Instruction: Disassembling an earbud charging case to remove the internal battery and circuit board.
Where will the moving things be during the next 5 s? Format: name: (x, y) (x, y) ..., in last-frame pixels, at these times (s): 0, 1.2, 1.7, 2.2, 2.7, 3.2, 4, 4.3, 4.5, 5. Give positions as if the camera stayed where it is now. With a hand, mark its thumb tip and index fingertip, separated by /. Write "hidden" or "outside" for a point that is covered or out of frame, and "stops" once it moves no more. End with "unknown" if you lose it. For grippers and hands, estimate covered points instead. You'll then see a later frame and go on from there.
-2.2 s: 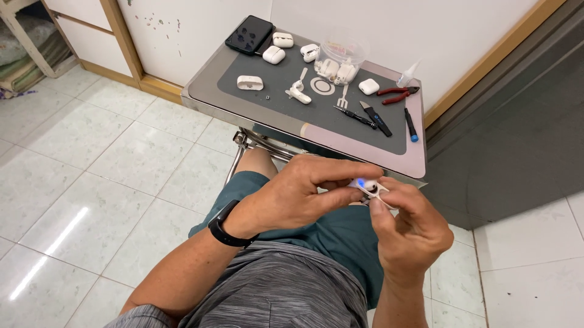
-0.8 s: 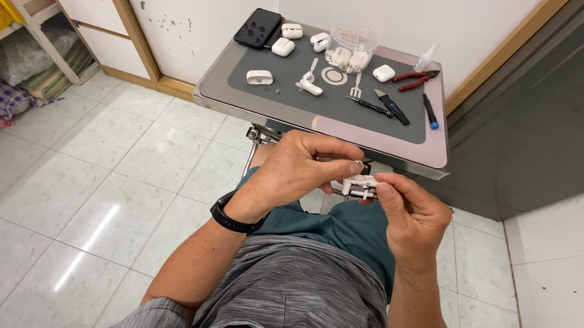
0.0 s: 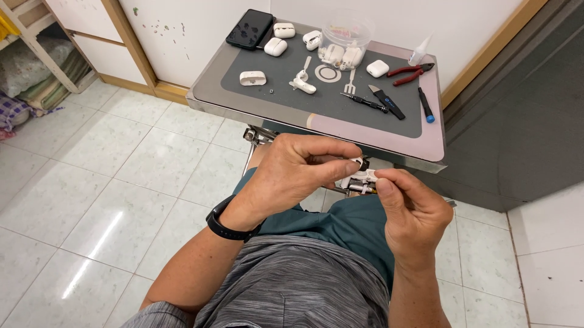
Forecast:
charging case inner assembly with battery and green circuit board: (361, 182) (366, 192) (373, 195) (359, 181) (335, 133) (345, 105) (340, 109) (345, 104) (339, 113) (332, 116)
white earbud with black tip and blue light: (360, 164) (355, 190) (351, 184) (347, 179) (325, 133) (342, 98) (337, 101) (344, 96) (334, 106) (330, 108)
left hand: (354, 172)/(360, 150) (347, 204)/(365, 176) (348, 195)/(365, 184) (344, 185)/(356, 164) (319, 139)/(329, 112) (276, 96)/(271, 103) (311, 110)/(314, 107) (320, 115)/(326, 111) (326, 98)/(331, 96) (333, 102)/(337, 97)
right hand: (381, 179)/(382, 172) (380, 199)/(381, 189) (371, 212)/(382, 194) (369, 189)/(373, 174) (343, 146)/(348, 132) (353, 107)/(355, 105) (351, 103)/(347, 111) (352, 103)/(355, 104) (348, 107)/(349, 108) (338, 116)/(342, 115)

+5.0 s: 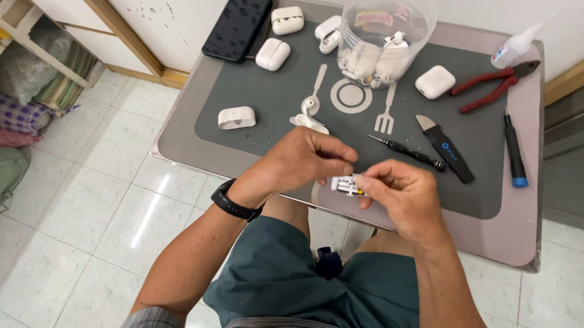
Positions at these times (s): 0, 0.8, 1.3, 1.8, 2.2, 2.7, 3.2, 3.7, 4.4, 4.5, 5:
charging case inner assembly with battery and green circuit board: (348, 185) (348, 194) (368, 160) (353, 159) (368, 162) (372, 170) (373, 167) (378, 164) (403, 149) stops
white earbud with black tip and blue light: (346, 168) (332, 185) (272, 153) (264, 141) stops
tiny metal charging port ring: (273, 115) (273, 115) (273, 115) (273, 115) (298, 138) (334, 172) stops
left hand: (347, 169)/(357, 157) (333, 197)/(346, 184) (272, 149)/(279, 137) (328, 179)/(331, 160) (335, 173)/(336, 165) (338, 174)/(333, 169) (336, 179)/(330, 171) (334, 179)/(329, 172) (331, 175)/(327, 176) stops
right hand: (358, 181)/(364, 178) (352, 182)/(356, 177) (378, 158)/(384, 158) (360, 158)/(367, 158) (382, 157)/(367, 156) (386, 163)/(372, 157) (387, 163)/(378, 153) (391, 160)/(380, 151) (413, 158)/(408, 143) stops

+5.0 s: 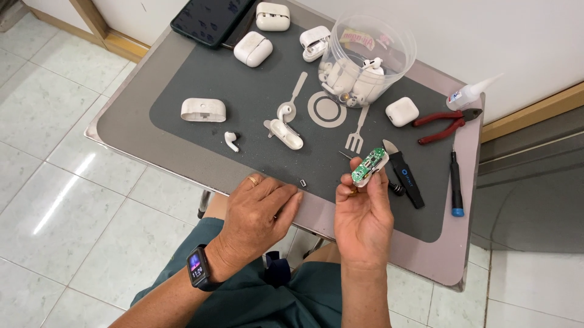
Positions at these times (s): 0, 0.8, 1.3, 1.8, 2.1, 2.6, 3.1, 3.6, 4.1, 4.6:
charging case inner assembly with battery and green circuit board: (370, 168) (331, 174) (310, 177) (313, 177) (338, 177) (343, 184) (324, 180) (309, 179) (306, 181) (304, 183)
left hand: (300, 191)/(300, 191) (281, 209)/(282, 203) (281, 209)/(280, 204) (273, 207)/(271, 206) (298, 191)/(294, 179) (286, 179)/(286, 163) (316, 182)/(319, 181) (295, 171)/(298, 179) (298, 169)/(315, 171) (297, 170)/(315, 172)
right hand: (376, 178)/(374, 165) (337, 180)/(340, 170) (316, 179)/(316, 171) (318, 181)/(318, 172) (348, 180)/(350, 171) (354, 195)/(368, 174) (328, 195)/(337, 160) (317, 189)/(320, 177) (318, 185)/(319, 180) (313, 188)/(309, 190)

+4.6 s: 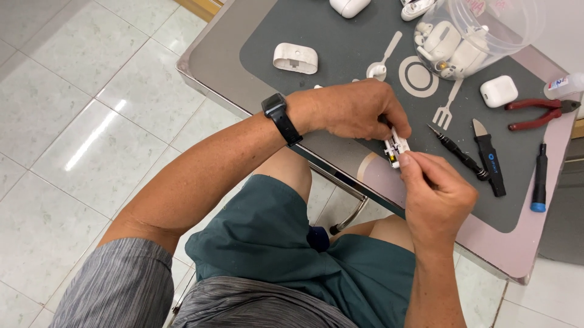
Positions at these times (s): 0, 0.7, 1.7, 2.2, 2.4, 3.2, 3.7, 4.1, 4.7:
charging case inner assembly with battery and green circuit board: (395, 149) (397, 148) (421, 143) (407, 145) (406, 144) (407, 145) (433, 143) (444, 152) (450, 161)
tiny metal charging port ring: (392, 150) (392, 150) (392, 150) hidden hidden hidden hidden hidden (430, 158)
left hand: (390, 134)/(408, 139) (389, 140)/(409, 147) (384, 157)/(384, 152) (373, 144)/(367, 145) (374, 144)/(366, 148) (378, 144)/(366, 155) (396, 155)/(393, 143) (425, 157)/(433, 145) (426, 158)/(426, 158)
right hand: (406, 155)/(402, 156) (396, 156)/(399, 156) (425, 151)/(430, 149) (412, 154)/(414, 152) (410, 152)/(412, 151) (416, 153)/(414, 152) (436, 153)/(438, 152) (442, 163)/(443, 161) (435, 174)/(439, 172)

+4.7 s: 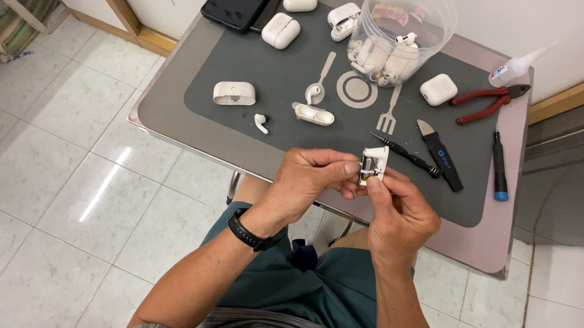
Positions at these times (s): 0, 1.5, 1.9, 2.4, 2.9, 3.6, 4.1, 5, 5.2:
charging case inner assembly with battery and green circuit board: (373, 167) (365, 162) (360, 167) (360, 167) (363, 167) (363, 167) (363, 167) (374, 159) (365, 157)
white charging case lid: (314, 114) (314, 114) (315, 119) (289, 112) (339, 212) (325, 218) (311, 164) (321, 163) (330, 149)
left hand: (356, 166)/(361, 165) (253, 118)/(259, 111) (301, 115)/(308, 114) (279, 133)/(273, 132) (337, 236)/(327, 237) (324, 228)/(321, 205) (315, 177)/(316, 159) (313, 158)/(322, 164) (320, 138)/(336, 138)
right hand: (372, 180)/(375, 178) (377, 164)/(372, 162) (372, 166)/(369, 168) (372, 169)/(369, 166) (348, 216)/(355, 196) (332, 231)/(336, 210) (377, 190)/(380, 162) (385, 169)/(386, 157) (381, 167)/(376, 155)

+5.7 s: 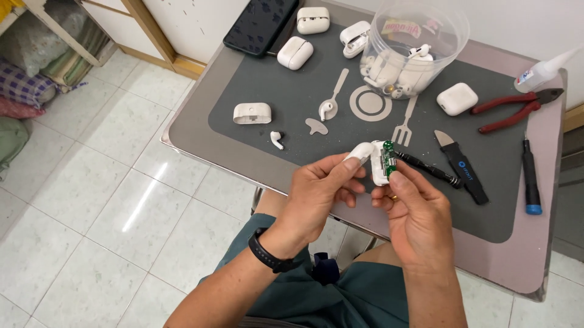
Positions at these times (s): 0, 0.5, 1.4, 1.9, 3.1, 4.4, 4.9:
charging case inner assembly with battery and green circuit board: (383, 162) (378, 164) (384, 165) (383, 167) (397, 177) stops
white charging case lid: (359, 155) (363, 164) (364, 164) (365, 165) (373, 168) (370, 167) (370, 171)
left hand: (356, 162)/(360, 157) (366, 166)/(370, 165) (374, 170)/(367, 134) (374, 172)/(366, 139) (382, 176)/(382, 143) (381, 166)/(375, 146) (381, 172)/(378, 154)
right hand: (395, 180)/(392, 163) (388, 180)/(387, 162) (390, 186)/(392, 164) (387, 187)/(391, 165) (407, 195)/(392, 178) (402, 190)/(391, 168) (404, 195)/(393, 167)

